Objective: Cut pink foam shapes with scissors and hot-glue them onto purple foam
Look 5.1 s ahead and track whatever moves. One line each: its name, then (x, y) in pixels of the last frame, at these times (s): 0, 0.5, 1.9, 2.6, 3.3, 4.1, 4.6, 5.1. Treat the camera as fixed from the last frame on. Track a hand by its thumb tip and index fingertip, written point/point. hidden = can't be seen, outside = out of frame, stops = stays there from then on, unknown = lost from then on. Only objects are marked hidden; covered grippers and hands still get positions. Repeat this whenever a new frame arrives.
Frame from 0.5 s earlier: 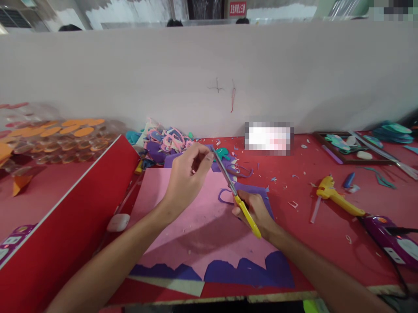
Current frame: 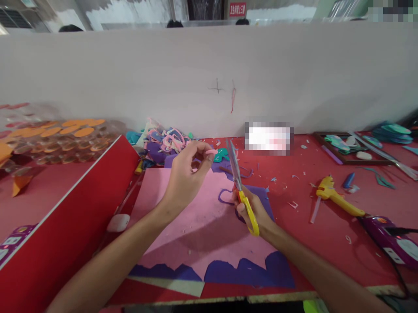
small rounded pink foam piece: (212, 152) (221, 158) (222, 162) (217, 159) (214, 156) (220, 158) stops
left hand: (217, 153)/(212, 157) (228, 159)/(219, 170) (224, 161)/(219, 175) (216, 157)/(214, 168) (216, 154)/(210, 164) (223, 159)/(217, 172) (224, 163)/(219, 174) (222, 159)/(218, 172)
right hand: (233, 202)/(234, 201) (239, 206)/(236, 207) (232, 203)/(239, 207) stops

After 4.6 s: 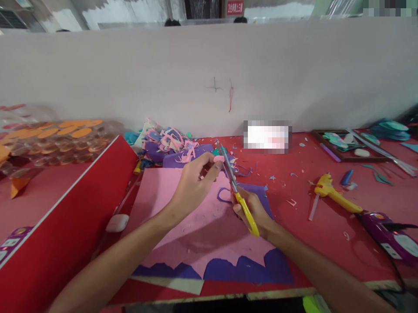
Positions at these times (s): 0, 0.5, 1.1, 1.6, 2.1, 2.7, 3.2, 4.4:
small rounded pink foam piece: (219, 159) (217, 157) (215, 156) (214, 155) (212, 155) (212, 153) (210, 153) (208, 151)
left hand: (221, 161)/(217, 173) (219, 158)/(216, 170) (216, 157)/(214, 170) (214, 156)/(213, 167) (213, 154)/(211, 167) (212, 153)/(209, 164) (211, 153)/(209, 163) (208, 151)/(208, 159)

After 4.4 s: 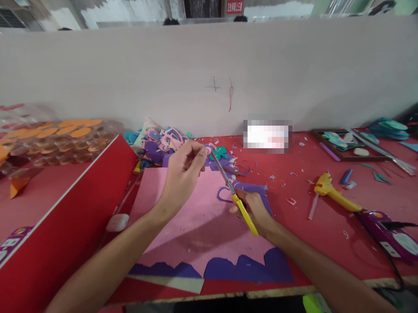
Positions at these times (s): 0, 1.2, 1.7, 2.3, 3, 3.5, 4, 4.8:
small rounded pink foam piece: (208, 150) (222, 162) (221, 163) (219, 162) (218, 160) (217, 158) stops
left hand: (207, 150)/(207, 158) (221, 162)/(219, 170) (221, 162)/(219, 170) (218, 161)/(218, 169) (220, 159)/(217, 169) (217, 158)/(215, 168) (216, 157)/(214, 166) (214, 156)/(210, 168)

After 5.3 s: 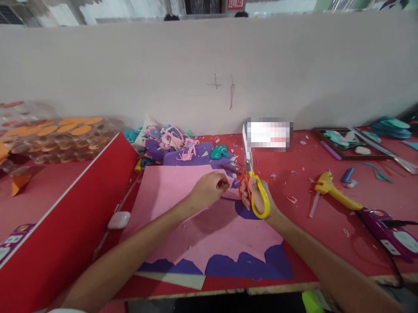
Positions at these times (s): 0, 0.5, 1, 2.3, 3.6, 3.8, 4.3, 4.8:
yellow and red handled scissors: (251, 172) (249, 173) (248, 173) (238, 187) stops
small rounded pink foam piece: (227, 183) (229, 182) (229, 181) (218, 156) (220, 160) (219, 158) (217, 157) (216, 157)
left hand: (223, 185)/(225, 188) (223, 189)/(231, 187) (223, 189)/(227, 190) (219, 156)/(216, 167) (220, 161)/(219, 170) (219, 160)/(219, 169) (215, 159)/(215, 166) (214, 158)/(214, 165)
right hand: (251, 177)/(244, 191) (251, 178)/(244, 193) (248, 179)/(244, 194) (228, 198)/(236, 198) (228, 197)/(239, 200) stops

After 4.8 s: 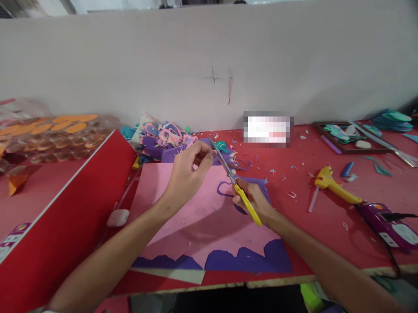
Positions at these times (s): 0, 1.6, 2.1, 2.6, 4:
yellow and red handled scissors: (235, 183) hidden (241, 174) (241, 174) (238, 176)
small rounded pink foam piece: (214, 152) (225, 175) (224, 178) (222, 176) hidden
left hand: (211, 154)/(211, 161) (219, 172)/(222, 178) (219, 184)/(224, 186) (216, 176)/(217, 180) unknown

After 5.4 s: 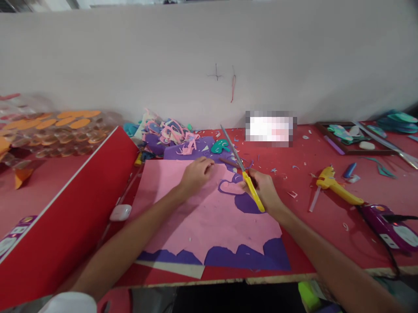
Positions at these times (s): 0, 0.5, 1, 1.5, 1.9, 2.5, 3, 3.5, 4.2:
yellow and red handled scissors: (244, 172) (240, 174) (238, 175) (237, 175) (237, 175) (237, 175) (235, 174) (234, 175) (231, 178)
pink foam scrap: hidden hidden hidden hidden (185, 141) (191, 144) (193, 143) (196, 149) (199, 158)
left hand: (210, 168)/(213, 168) (186, 154)/(189, 149) (185, 154)/(187, 146) (179, 151)/(184, 145) (186, 144)/(187, 141) (189, 142)/(190, 141) (188, 143)/(190, 141) (192, 144)/(194, 147) (193, 150)/(197, 155)

